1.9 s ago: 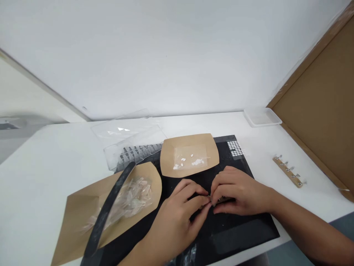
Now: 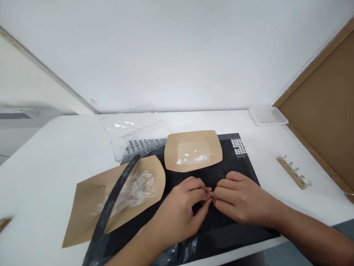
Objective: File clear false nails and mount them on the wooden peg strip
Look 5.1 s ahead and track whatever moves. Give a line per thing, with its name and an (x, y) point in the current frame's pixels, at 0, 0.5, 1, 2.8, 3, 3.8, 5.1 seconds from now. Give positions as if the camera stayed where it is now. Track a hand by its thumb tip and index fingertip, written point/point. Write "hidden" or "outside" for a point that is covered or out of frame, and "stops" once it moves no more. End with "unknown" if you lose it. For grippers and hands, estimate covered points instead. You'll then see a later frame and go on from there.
left hand: (210, 198)/(213, 205) (209, 199)/(215, 200) (210, 196)/(213, 197) (143, 187)/(142, 196) unknown
right hand: (215, 198)/(224, 206) (214, 201)/(221, 202) (217, 207)/(220, 200) (231, 173)/(236, 144) (231, 175)/(235, 146) (219, 179)/(213, 167) (144, 178)/(135, 185)

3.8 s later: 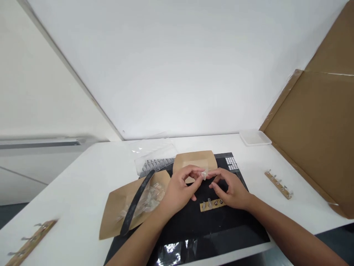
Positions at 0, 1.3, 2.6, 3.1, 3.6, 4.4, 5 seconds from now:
black nail file: (136, 200) (136, 200) (136, 200) (148, 176) (179, 165) (193, 171) (192, 170)
clear false nail: (204, 174) hidden (207, 169) (209, 165) (207, 167) (206, 165) (201, 167)
right hand: (214, 186)/(209, 176) (162, 183)/(156, 188) (209, 166)/(210, 167) (211, 164)/(207, 164) (210, 166)/(209, 168) (208, 168)/(206, 168) (204, 167)/(203, 173)

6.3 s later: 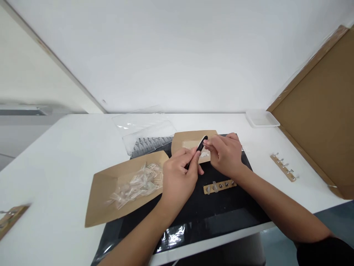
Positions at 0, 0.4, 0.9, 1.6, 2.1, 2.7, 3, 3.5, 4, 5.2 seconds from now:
black nail file: (195, 151) (195, 154) (194, 154) (194, 152) (194, 151) (200, 154) (202, 154) (202, 151) (200, 152) (203, 159)
clear false nail: (203, 143) (202, 150) (200, 152) (201, 147) (206, 152) (208, 154) (209, 156) (208, 156) (207, 155) (210, 150)
left hand: (199, 153)/(202, 172) (199, 153)/(201, 172) (199, 153)/(201, 172) (198, 153)/(202, 172) (197, 153)/(201, 146) (203, 156)/(208, 153) (205, 158)/(208, 154) (202, 158)/(207, 157) (203, 157)/(207, 158) (208, 161)/(212, 151)
right hand: (209, 144)/(210, 152) (209, 145)/(207, 152) (209, 145)/(207, 153) (210, 145)/(208, 152) (208, 151)/(210, 152) (212, 154)/(216, 152) (212, 156)/(219, 152) (210, 158)/(215, 155) (210, 158)/(210, 154) (214, 150)/(213, 154)

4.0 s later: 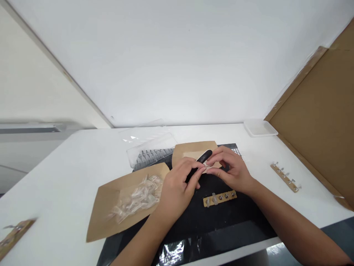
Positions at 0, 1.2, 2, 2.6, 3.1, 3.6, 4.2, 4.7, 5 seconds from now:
black nail file: (197, 164) (201, 170) (196, 171) (196, 171) (198, 175) (197, 166) (201, 168) stops
clear false nail: (205, 166) (208, 161) (202, 160) (201, 164) (203, 163) (217, 154) (220, 152) stops
left hand: (201, 168)/(205, 169) (206, 172)/(210, 162) (200, 169)/(207, 164) (200, 169)/(208, 165) (203, 172)/(211, 166) (201, 167)/(203, 158) (204, 169)/(206, 160) stops
right hand: (208, 170)/(207, 166) (212, 161)/(210, 165) (206, 158)/(208, 167) (206, 156)/(209, 165) (208, 155)/(211, 165) (219, 152)/(222, 157) (224, 150)/(228, 160) (224, 152)/(225, 163) (222, 154)/(224, 160)

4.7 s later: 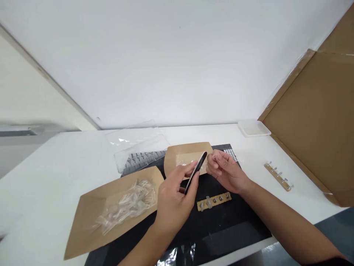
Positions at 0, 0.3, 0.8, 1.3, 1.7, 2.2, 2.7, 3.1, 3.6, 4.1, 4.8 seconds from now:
black nail file: (195, 172) (195, 172) (193, 171) (194, 174) (194, 174) (198, 172) (191, 173) (185, 168) (186, 169) (190, 171) (189, 171)
clear false nail: (213, 155) (215, 155) (209, 165) (203, 174) (205, 170) (206, 172) (199, 173) (204, 173) (219, 198) (216, 199) (216, 200)
left hand: (198, 173)/(199, 162) (198, 173)/(200, 163) (196, 173)/(202, 164) (201, 176)/(206, 170) (203, 176)/(206, 169) (205, 177)/(207, 172) (206, 176)/(198, 163) (197, 167)/(190, 155) (193, 167)/(182, 154) (196, 171)/(186, 159) (196, 171)/(186, 160)
right hand: (217, 155)/(219, 166) (215, 156)/(218, 162) (211, 164)/(217, 165) (204, 177)/(213, 180) (204, 179)/(211, 183) (206, 180)/(204, 183) (200, 180)/(204, 171) (202, 185)/(207, 172) (219, 217)/(219, 195) (215, 216)/(217, 195) (216, 218)/(212, 191)

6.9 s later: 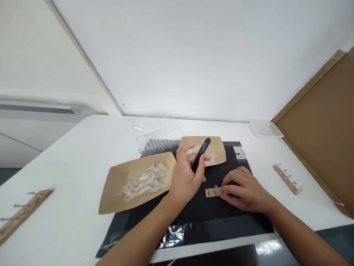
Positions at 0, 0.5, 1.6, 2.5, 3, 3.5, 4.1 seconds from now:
black nail file: (199, 156) (199, 157) (191, 169) (194, 158) (208, 158) (208, 159) (203, 158)
clear false nail: hidden hidden (149, 186) (217, 145) (214, 152) (217, 150) (209, 151)
left hand: (205, 156)/(195, 147) (205, 157)/(196, 147) (194, 175)/(195, 161) (201, 155)/(201, 151) (213, 159)/(211, 155) (214, 161)/(212, 154) (208, 160)/(208, 153)
right hand: (224, 193)/(224, 192) (223, 200)/(226, 189) (151, 191)/(152, 177) (216, 142)/(219, 144) (217, 150)/(219, 156) (221, 149)/(219, 151) (212, 150)/(214, 157)

